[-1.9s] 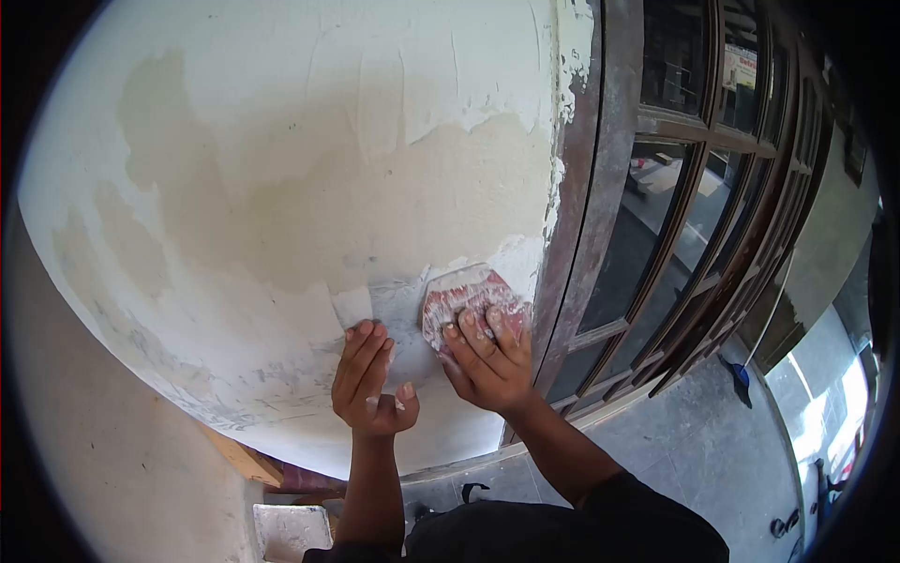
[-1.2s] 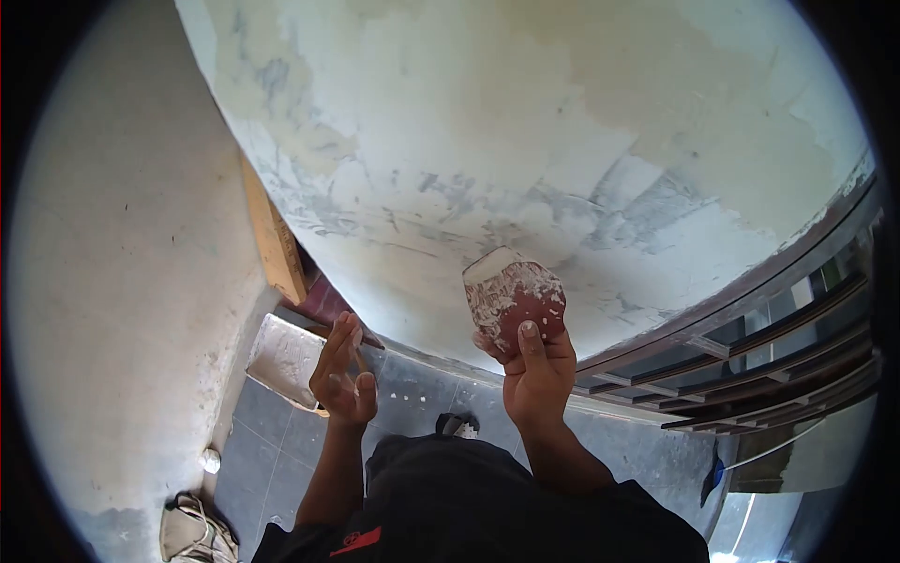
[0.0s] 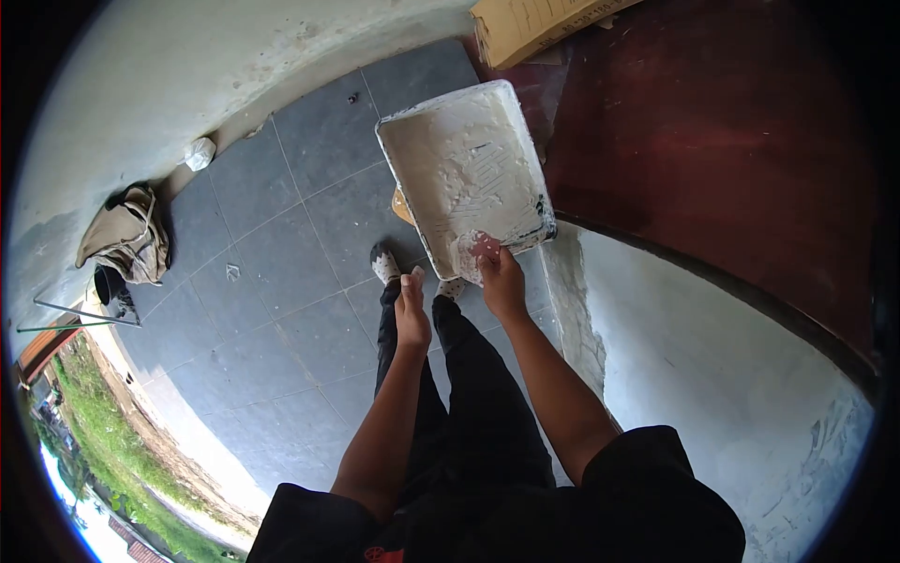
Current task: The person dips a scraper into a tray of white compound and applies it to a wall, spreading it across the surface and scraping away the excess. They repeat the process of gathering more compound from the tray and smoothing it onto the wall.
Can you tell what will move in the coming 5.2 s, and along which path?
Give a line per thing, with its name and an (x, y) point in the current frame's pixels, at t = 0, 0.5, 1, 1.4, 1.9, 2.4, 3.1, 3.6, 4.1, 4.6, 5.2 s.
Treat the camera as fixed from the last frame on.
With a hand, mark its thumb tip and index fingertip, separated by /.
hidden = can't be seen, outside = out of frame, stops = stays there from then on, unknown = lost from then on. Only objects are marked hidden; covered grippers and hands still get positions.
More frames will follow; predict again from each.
red plastic scraper: (477, 256) (459, 247) (454, 242) (457, 250) (541, 286) (695, 521) outside outside outside outside outside
left hand: (399, 277)/(418, 270) (403, 254)/(427, 257) unknown
right hand: (483, 256)/(488, 250) (464, 250)/(468, 247) (457, 245)/(462, 241) (465, 249)/(463, 243) (556, 295)/(547, 269) (691, 541)/(717, 494) outside outside outside outside outside

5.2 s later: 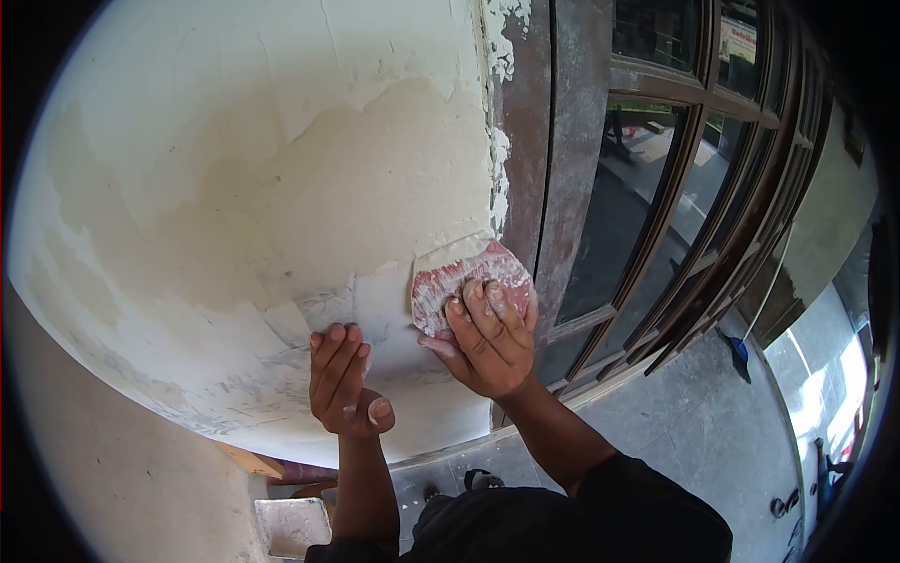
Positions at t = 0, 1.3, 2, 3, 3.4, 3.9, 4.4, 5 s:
red plastic scraper: (470, 287) (461, 287) (471, 290) (459, 313) (463, 297) (454, 278) (467, 314) (468, 277)
right hand: (430, 340)/(448, 308) (427, 343)/(438, 313) (440, 351)/(454, 316) (429, 366)/(442, 335) (431, 351)/(441, 324) (433, 336)/(438, 309) (438, 359)/(449, 332) (435, 332)/(456, 296)

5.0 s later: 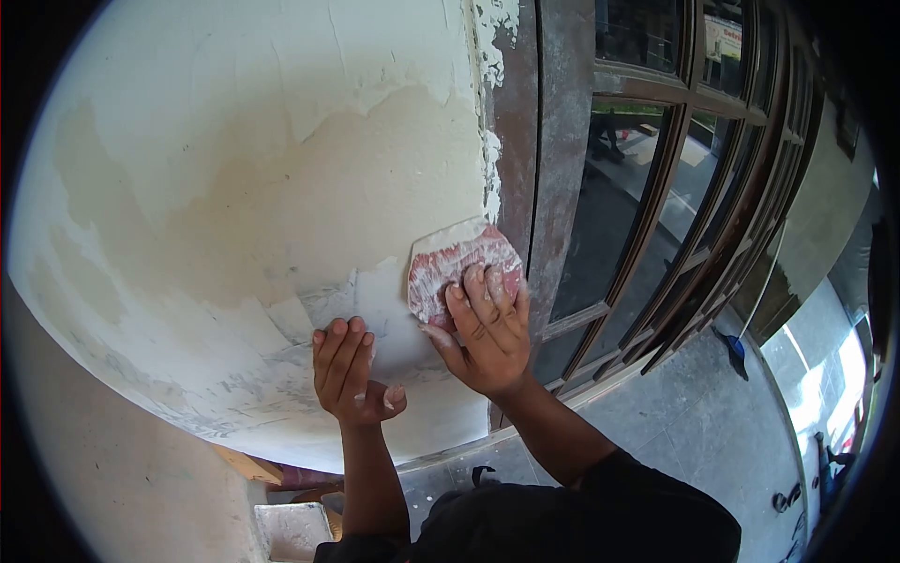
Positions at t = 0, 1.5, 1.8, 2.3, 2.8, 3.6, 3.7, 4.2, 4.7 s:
red plastic scraper: (464, 273) (463, 297) (459, 267) (471, 297) (468, 321) (456, 299) (461, 317) (456, 313) (455, 293)
right hand: (433, 327)/(453, 290) (442, 342)/(445, 318) (436, 328)/(443, 298) (443, 341)/(454, 311) (442, 361)/(454, 333) (446, 340)/(441, 320) (448, 359)/(443, 342) (438, 361)/(438, 338) (432, 348)/(441, 314)

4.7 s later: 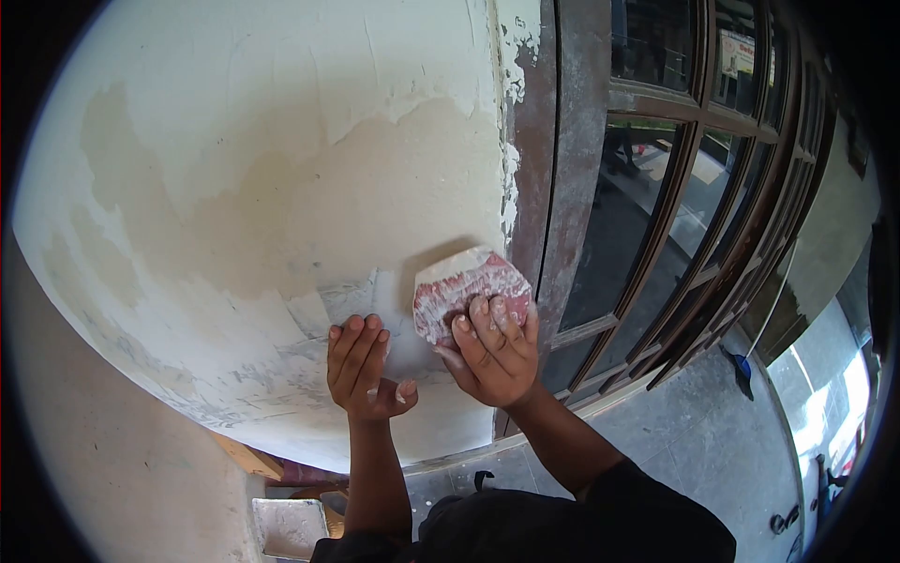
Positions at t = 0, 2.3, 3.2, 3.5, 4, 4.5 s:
red plastic scraper: (470, 297) (470, 280) (509, 260) (535, 192) (505, 198) (550, 140)
left hand: (405, 371)/(383, 333) (407, 375)/(384, 333) (386, 386)/(377, 344) (387, 374)/(376, 337) (394, 366)/(376, 333) (399, 369)/(374, 331)
right hand: (445, 349)/(456, 316) (448, 331)/(454, 303) (540, 270)/(548, 243) (570, 192)/(580, 159) (536, 194)/(544, 152) (590, 139)/(598, 99)

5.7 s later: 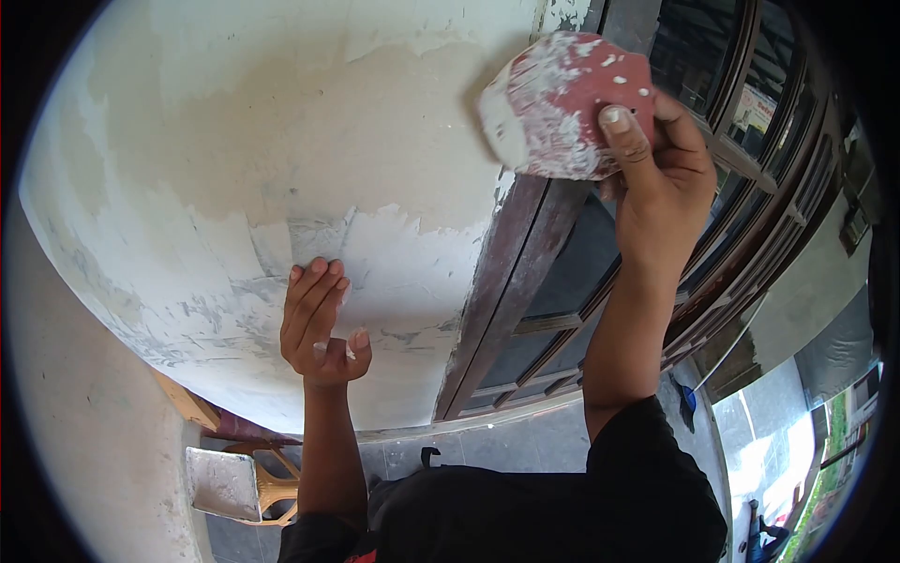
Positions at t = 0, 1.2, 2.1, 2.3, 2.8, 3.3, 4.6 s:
red plastic scraper: (568, 107) (538, 151) (506, 174) (494, 191) (532, 142) (489, 185) (501, 136)
right hand: (625, 112)/(639, 88) (560, 166)/(583, 139) (529, 188)/(549, 153) (528, 196)/(543, 151) (554, 156)/(577, 120) (523, 190)/(541, 149) (528, 141)/(560, 102)

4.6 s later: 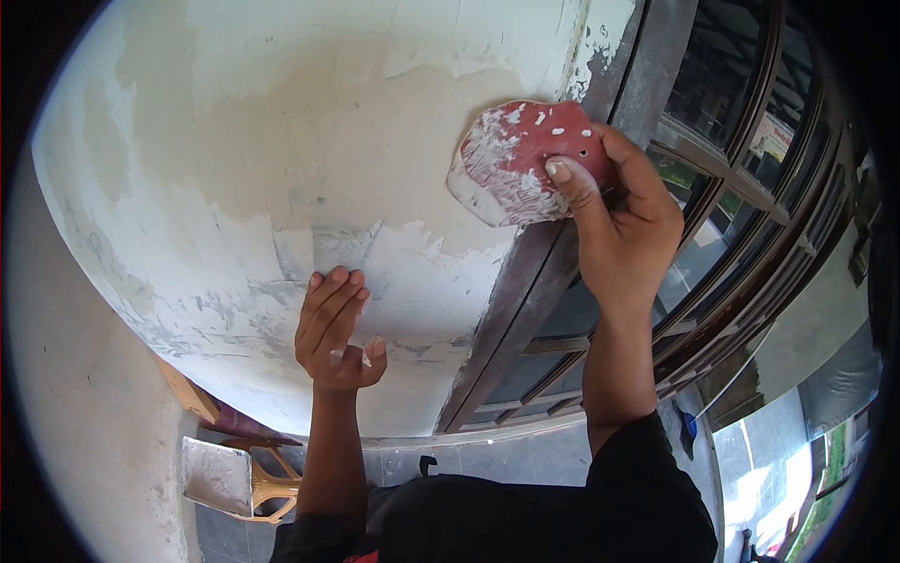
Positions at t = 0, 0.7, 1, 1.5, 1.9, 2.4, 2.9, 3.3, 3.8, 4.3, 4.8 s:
red plastic scraper: (529, 162) (481, 187) (533, 59) (443, 206) (513, 44) (491, 281) (297, 418) (187, 490) (173, 485) (230, 492) (235, 501)
left hand: (373, 329)/(362, 291) (375, 332)/(361, 292) (375, 331)/(360, 291) (373, 331)/(361, 292) (373, 330)/(361, 292) (364, 357)/(354, 320) (242, 467)/(237, 438) (184, 548)/(173, 531) (178, 528)/(169, 516) (217, 524)/(236, 522) (220, 518)/(240, 516)
right hand: (555, 169)/(587, 133) (505, 192)/(513, 137) (561, 54)/(575, 14) (469, 206)/(461, 145) (536, 21)/outside (505, 329)/(543, 295) (324, 409)/(304, 408) (195, 487)/(188, 480) (173, 474)/(171, 476) (227, 487)/(231, 484) (234, 497)/(237, 493)

